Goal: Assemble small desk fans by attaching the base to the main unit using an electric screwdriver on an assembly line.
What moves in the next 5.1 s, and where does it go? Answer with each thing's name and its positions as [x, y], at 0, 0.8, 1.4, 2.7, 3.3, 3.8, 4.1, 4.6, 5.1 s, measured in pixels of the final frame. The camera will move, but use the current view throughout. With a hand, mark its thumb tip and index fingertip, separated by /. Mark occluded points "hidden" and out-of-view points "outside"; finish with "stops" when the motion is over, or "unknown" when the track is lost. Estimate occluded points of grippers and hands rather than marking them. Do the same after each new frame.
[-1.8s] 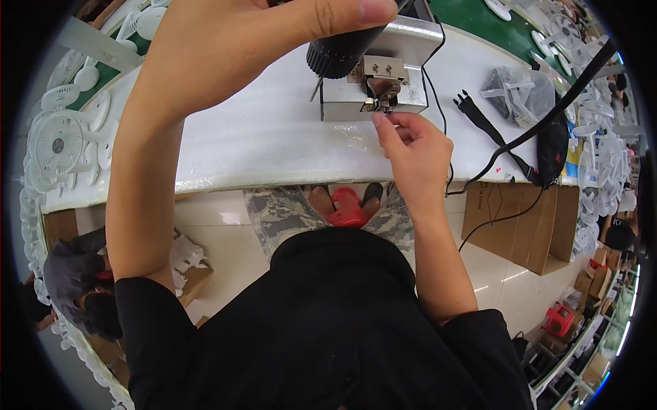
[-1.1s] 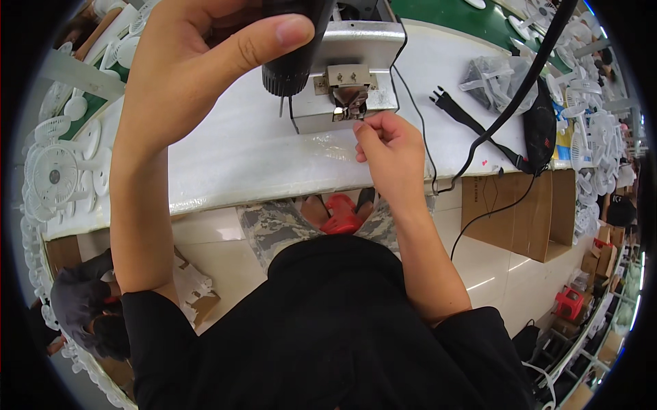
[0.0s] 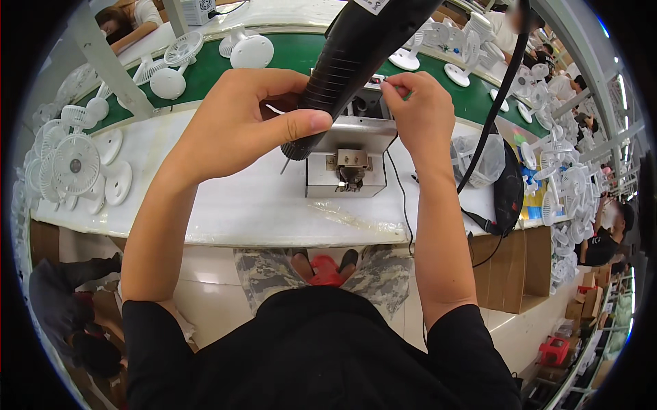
black electric screwdriver: [354, 56] [464, 177] [479, 200] [480, 214] [479, 202] [480, 202] [484, 207] [446, 214] [454, 206]
left hand: [325, 127]/[314, 107] [410, 212]/[404, 181] [386, 219]/[384, 209] [375, 251]/[374, 249] [275, 220]/[269, 230] [277, 212]/[274, 221] stops
right hand: [392, 90]/[393, 89] [399, 241]/[406, 170] [471, 229]/[457, 162] [486, 245]/[458, 171] [463, 245]/[438, 188] [476, 231]/[458, 164] [486, 224]/[474, 156] [466, 244]/[445, 164] [464, 204]/[412, 182]

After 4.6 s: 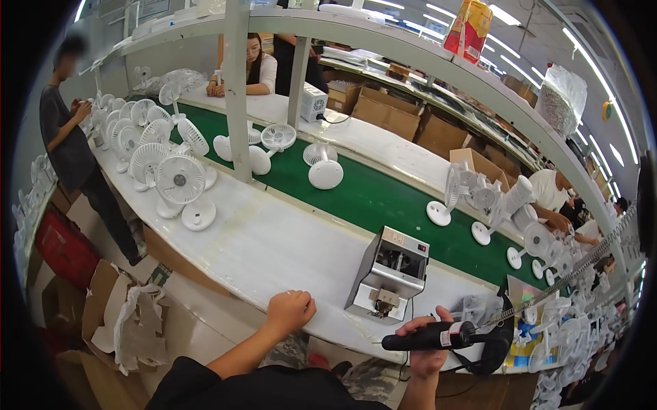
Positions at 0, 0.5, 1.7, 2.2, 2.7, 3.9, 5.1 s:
black electric screwdriver: [431, 337] [442, 336] [431, 335] [438, 327] [429, 325] [434, 319] [409, 333]
left hand: [308, 300]/[304, 305] [308, 299]/[303, 303] [297, 300]/[293, 303] [294, 298]/[291, 301] unknown
right hand: [437, 357]/[442, 305] [449, 336]/[417, 313] [411, 330]/[404, 325] [401, 325]/[402, 322] [400, 322]/[403, 317] [394, 322]/[396, 314] [381, 325]/[391, 315]

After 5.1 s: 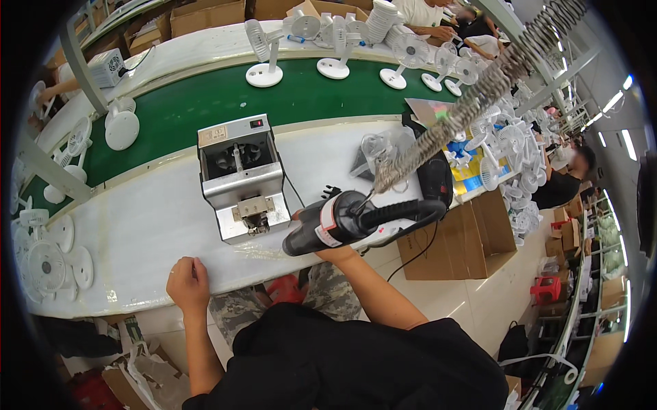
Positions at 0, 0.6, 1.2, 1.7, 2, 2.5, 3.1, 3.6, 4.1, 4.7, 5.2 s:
black electric screwdriver: [328, 223] [335, 225] [350, 200] [342, 206] [353, 216] [381, 234] [373, 249] [358, 219] [398, 181] stops
small white desk fan: [266, 67] [266, 67] [266, 67] [266, 67] [266, 67] [266, 67] [244, 64] [140, 94] [198, 333] [268, 306] [287, 308]
right hand: [292, 234]/[294, 217] [290, 239]/[295, 219] [303, 227]/[300, 218] [303, 227]/[301, 217] [301, 225]/[300, 217] [311, 230]/[313, 223] [307, 238]/[305, 229] [302, 216]/[300, 211] [340, 265]/[333, 266] [309, 289]/[296, 276] [427, 222]/[413, 202]

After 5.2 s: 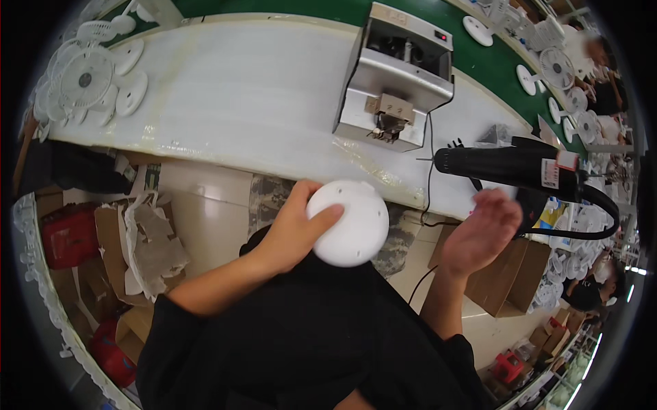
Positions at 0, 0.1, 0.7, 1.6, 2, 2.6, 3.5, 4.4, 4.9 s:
black electric screwdriver: [510, 167] [510, 167] [532, 174] [496, 127] [495, 195] [544, 81] [497, 142] [486, 108] [472, 196]
small white desk fan: [346, 222] [349, 211] [348, 206] [351, 211] [351, 205] [349, 209] [338, 208] stops
left hand: [334, 209]/[327, 191] [339, 208]/[331, 189] [343, 202]/[330, 189] [351, 212]/[354, 211] [350, 207]/[354, 204] [347, 209]/[351, 210] [335, 211]/[342, 210] [337, 206]/[344, 206] [340, 205]/[347, 205]
right hand: [510, 224]/[507, 197] [523, 208]/[534, 168] [587, 193]/[589, 114] [555, 123]/[519, 53] [549, 222]/[533, 136] [588, 76]/[583, 54] [574, 177]/[550, 89] [549, 78]/[500, 34] [529, 224]/[506, 144]

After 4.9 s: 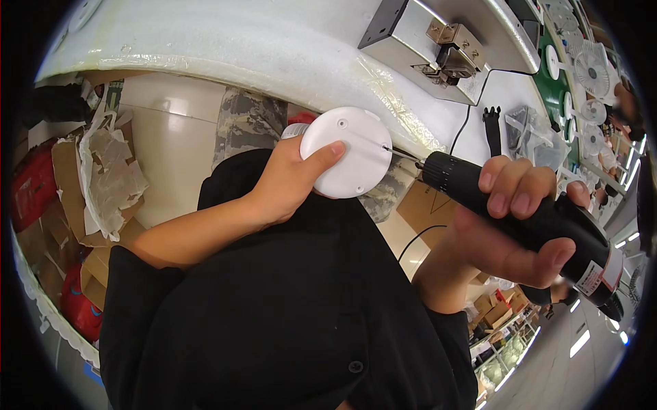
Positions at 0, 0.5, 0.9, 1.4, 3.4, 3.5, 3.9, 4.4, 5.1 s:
black electric screwdriver: [524, 213] [509, 225] [505, 223] [576, 175] [529, 180] [527, 178] [516, 179] [512, 196] [573, 164]
small white desk fan: [345, 153] [350, 155] [349, 151] [334, 153] hidden hidden [363, 152] [367, 152] [354, 139]
left hand: [337, 148]/[341, 146] [344, 150]/[350, 152] [341, 150]/[346, 148] [326, 154]/[322, 142] unknown
right hand: [563, 269]/[581, 189] [525, 284]/[546, 199] [510, 289]/[564, 167] [605, 217]/[626, 146] [574, 231]/[584, 136] [569, 231]/[580, 135] [546, 235]/[554, 134] [519, 251]/[545, 127] [615, 222]/[630, 139]

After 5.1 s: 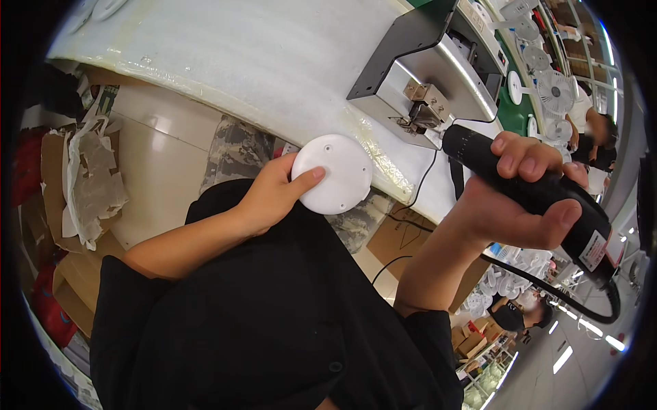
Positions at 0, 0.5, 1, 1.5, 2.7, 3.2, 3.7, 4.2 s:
black electric screwdriver: [529, 188] [487, 201] [476, 188] [464, 188] [531, 175] [491, 202] [488, 198] [476, 192]
small white desk fan: [332, 174] [342, 175] [346, 176] [352, 178] [312, 171] [338, 182] [340, 183] [343, 186]
left hand: [319, 174]/[319, 168] [333, 171]/[333, 173] [339, 175]/[337, 176] [344, 177]/[340, 176] [301, 167]/[298, 166] [331, 171]/[325, 175] [333, 175]/[327, 179] [336, 176]/[329, 180]
right hand: [573, 229]/[584, 157] [535, 249]/[544, 158] [492, 223]/[494, 143] [457, 207]/[459, 137] [582, 199]/[574, 126] [540, 264]/[549, 153] [541, 252]/[540, 143] [522, 249]/[512, 141]

